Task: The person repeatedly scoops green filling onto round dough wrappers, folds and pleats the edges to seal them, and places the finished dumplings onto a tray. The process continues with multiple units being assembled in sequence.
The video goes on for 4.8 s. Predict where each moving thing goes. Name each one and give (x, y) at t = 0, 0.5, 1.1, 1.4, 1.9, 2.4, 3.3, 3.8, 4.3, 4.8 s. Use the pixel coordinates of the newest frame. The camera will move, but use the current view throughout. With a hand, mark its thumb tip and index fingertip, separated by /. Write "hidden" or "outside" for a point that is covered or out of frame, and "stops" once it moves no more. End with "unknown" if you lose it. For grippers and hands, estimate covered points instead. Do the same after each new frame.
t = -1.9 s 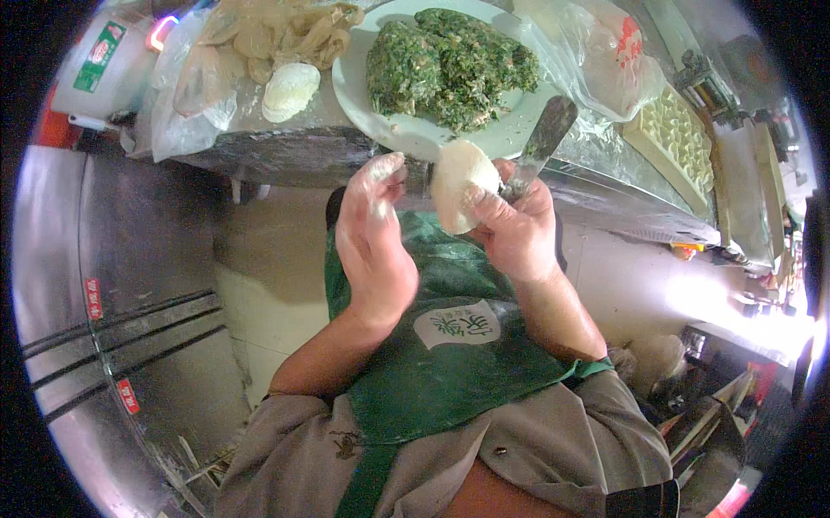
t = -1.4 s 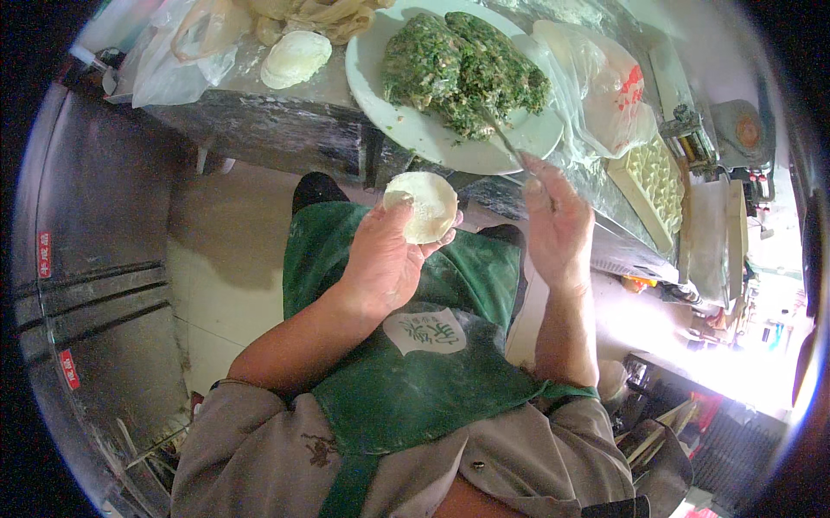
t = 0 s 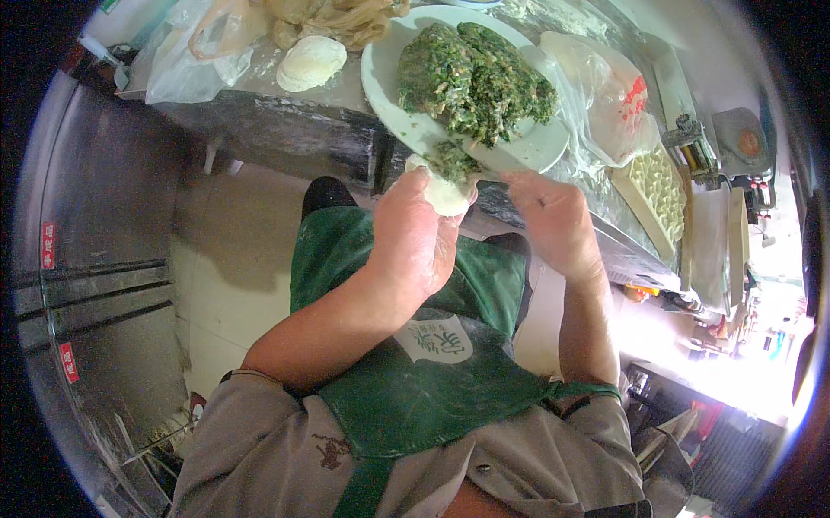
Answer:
metal filling spatula: (490, 172) (469, 195) (509, 166) (505, 180) (490, 174) (497, 169) (460, 238) (447, 237) (449, 232) (497, 263)
round dumpling wrapper: (441, 186) (409, 176) (431, 184) (438, 187) (435, 186) (436, 185) (429, 225) (418, 222) (424, 221) (428, 242)
left hand: (421, 166)/(449, 151) (384, 164)/(414, 143) (410, 170)/(441, 152) (414, 172)/(445, 155) (415, 169)/(445, 151) (413, 169)/(443, 150) (412, 201)/(440, 195) (399, 197)/(431, 190) (403, 197)/(434, 189) (413, 212)/(451, 216)
right hand: (518, 191)/(508, 178) (499, 229)/(492, 210) (534, 196)/(526, 188) (538, 197)/(531, 187) (519, 204)/(508, 192) (521, 197)/(513, 186) (495, 248)/(486, 236) (492, 266)/(479, 245) (483, 264)/(474, 249) (545, 275)/(525, 258)

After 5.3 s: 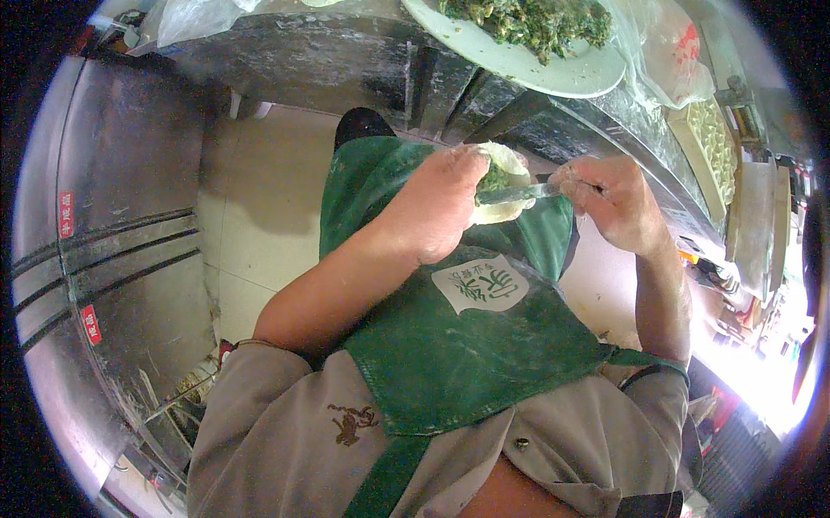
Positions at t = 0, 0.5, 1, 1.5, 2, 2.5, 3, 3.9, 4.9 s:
metal filling spatula: (525, 193) (532, 164) outside outside (543, 128) (583, 129) (588, 78) stops
round dumpling wrapper: (497, 183) (481, 161) (459, 141) (397, 141) (493, 138) (470, 126) (495, 134) (498, 170) (524, 177)
left hand: (494, 160)/(520, 171) (460, 130)/(497, 128) (429, 114)/(469, 107) (382, 125)/(426, 112) (420, 93)/(507, 95) (410, 86)/(491, 88) (475, 102)/(510, 96) (480, 130)/(512, 128) (504, 180)/(519, 155)
right hand: (572, 190)/(560, 189) (571, 169)/(565, 180) (647, 1)/outside outside (584, 153)/(577, 146) (614, 171)/(612, 149) (546, 162)/(551, 142) (521, 166)/(530, 157) (544, 195)/(558, 165)

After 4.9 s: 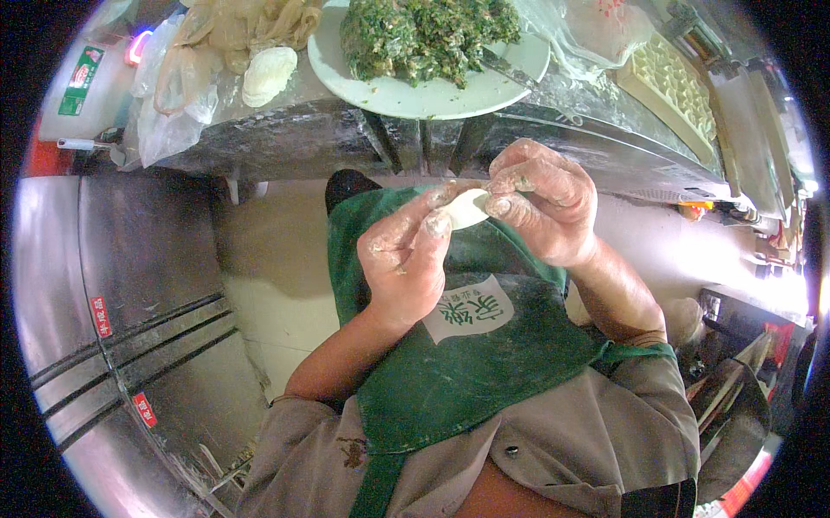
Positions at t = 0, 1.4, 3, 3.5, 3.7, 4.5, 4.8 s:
metal filling spatula: (515, 74) (515, 74) (515, 74) (515, 74) (515, 74) (513, 74) (534, 68)
round dumpling wrapper: (464, 208) (485, 234) (719, 150) (702, 137) (701, 135) hidden hidden
left hand: (444, 219)/(457, 188) (470, 196)/(499, 172) (371, 195)/(425, 179) (367, 209)/(418, 194) (373, 203)/(422, 189) (343, 170)/(342, 148) (275, 86)/(263, 71)
right hand: (488, 218)/(493, 185) (492, 186)/(459, 214) (733, 155)/(730, 155) (707, 147)/(708, 149) (705, 141)/(704, 143) (539, 104)/(530, 82) (571, 102)/(560, 86)

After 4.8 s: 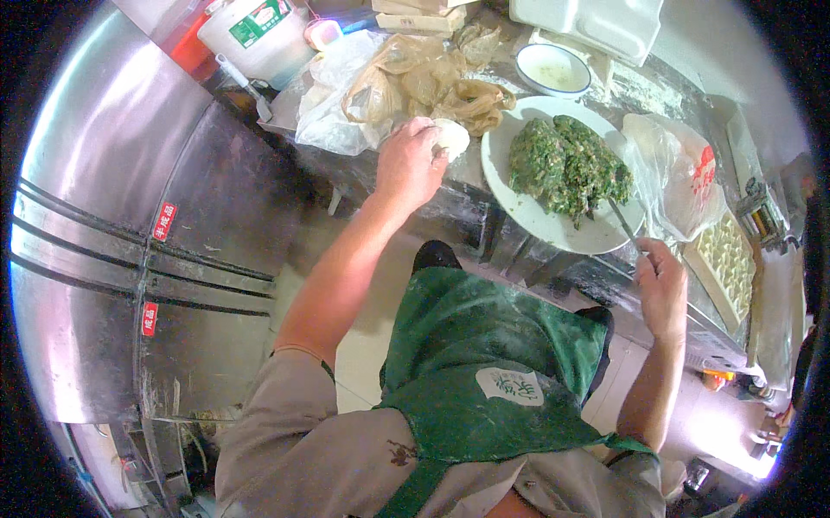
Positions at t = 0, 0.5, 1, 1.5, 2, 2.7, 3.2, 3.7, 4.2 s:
metal filling spatula: (626, 227) (623, 226) (639, 235) (588, 239) (615, 221) (603, 231) (593, 226) (542, 262) (537, 289)
round dumpling wrapper: (447, 137) (446, 135) (451, 98) (555, 269) (538, 277) (543, 259) (547, 258) (517, 246) (502, 268)
left hand: (444, 154)/(440, 136) (445, 138)/(442, 134) (423, 92)/(438, 89) (532, 297)/(534, 249) (530, 270)/(548, 260) (539, 245)/(554, 238) (541, 242)/(555, 230) (501, 230)/(524, 217) (493, 250)/(517, 245)
right hand: (642, 261)/(639, 245) (621, 261)/(614, 252) (616, 259)/(610, 258) (556, 268)/(549, 270) (618, 236)/(615, 221) (615, 245)/(608, 233) (614, 252)/(606, 242) (567, 290)/(557, 269) (565, 300)/(553, 290)

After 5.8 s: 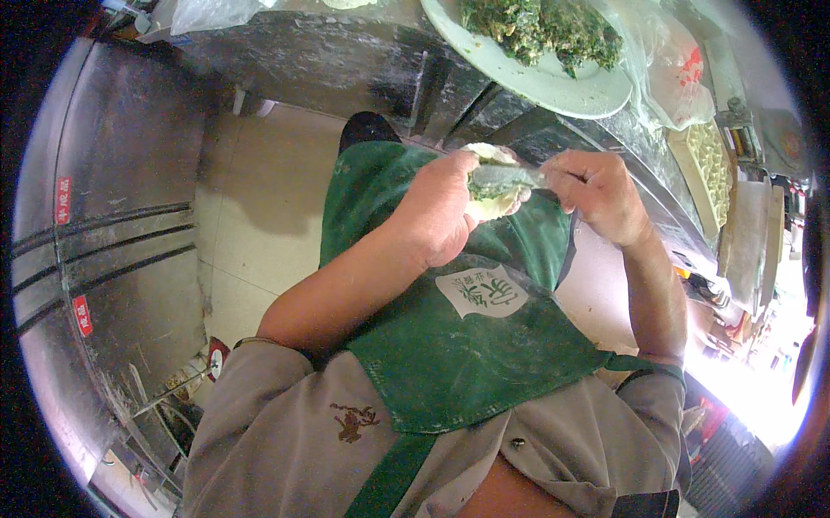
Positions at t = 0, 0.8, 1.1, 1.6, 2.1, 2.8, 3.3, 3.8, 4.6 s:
metal filling spatula: (516, 176) (554, 140) outside outside (596, 167) (604, 90) stops
round dumpling wrapper: (492, 183) (452, 156) (453, 163) (448, 161) (529, 172) (495, 149) (508, 159) (502, 185) (534, 186)
left hand: (475, 152)/(507, 156) (428, 130)/(461, 122) (413, 135)/(466, 134) (420, 130)/(462, 126) (484, 121)/(551, 146) (455, 106)/(515, 115) (495, 134)/(529, 127) (494, 149)/(537, 157) (543, 188)/(545, 166)
right hand: (555, 179)/(545, 180) (584, 140)/(575, 158) outside outside (616, 184)/(603, 177) (635, 134)/(629, 115) (538, 183)/(544, 165) (528, 178)/(531, 155) (569, 182)/(572, 177)

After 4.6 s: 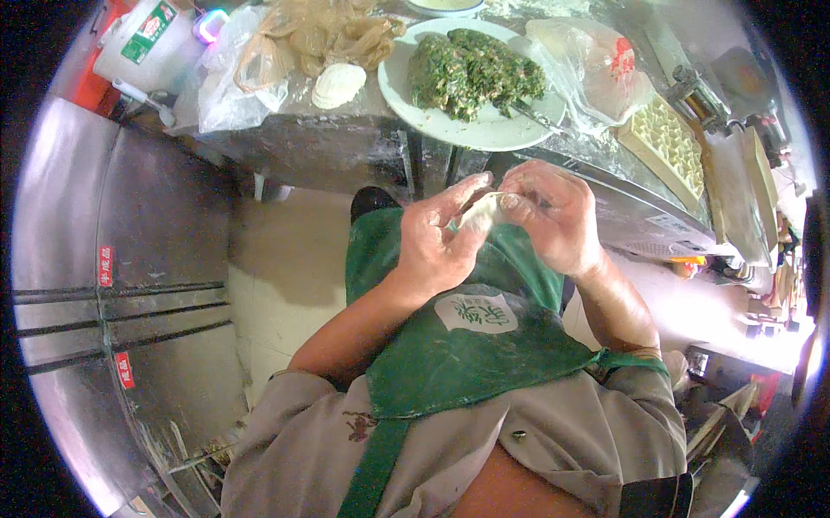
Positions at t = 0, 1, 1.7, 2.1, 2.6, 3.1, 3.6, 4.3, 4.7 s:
round dumpling wrapper: (482, 211) (494, 199) (495, 234) (497, 238) (488, 233) (584, 215) (696, 198) stops
left hand: (489, 210)/(489, 194) (486, 201)/(487, 155) (485, 195)/(514, 198) (492, 200)/(510, 199) (445, 196)/(503, 197) (470, 183)/(518, 187) (456, 197)/(496, 209) (471, 209)/(494, 216) (475, 219)/(489, 224)
right hand: (508, 200)/(508, 195) (529, 176)/(484, 182) (500, 206)/(474, 211) (497, 210)/(477, 214) (496, 238)/(499, 219) (602, 216)/(601, 210) (702, 200)/(697, 201) (694, 205)/(699, 200) (692, 198)/(693, 196)

